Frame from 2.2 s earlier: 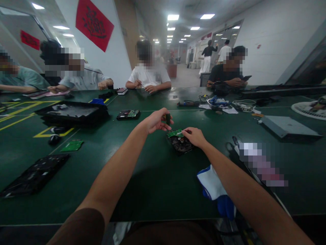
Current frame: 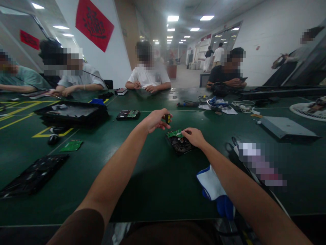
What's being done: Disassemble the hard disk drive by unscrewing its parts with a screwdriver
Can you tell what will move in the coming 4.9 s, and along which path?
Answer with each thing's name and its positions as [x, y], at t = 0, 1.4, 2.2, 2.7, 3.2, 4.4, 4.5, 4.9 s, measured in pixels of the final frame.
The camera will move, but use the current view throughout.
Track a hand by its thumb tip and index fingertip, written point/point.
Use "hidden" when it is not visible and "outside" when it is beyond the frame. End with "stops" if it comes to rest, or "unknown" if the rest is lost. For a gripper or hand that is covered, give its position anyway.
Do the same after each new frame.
left hand: [170, 113]/[172, 116] [170, 113]/[172, 116] [169, 112]/[170, 116] [167, 109]/[169, 109] [172, 115]/[174, 107] [171, 117]/[171, 108] [172, 116]/[169, 108] [168, 116]/[165, 109]

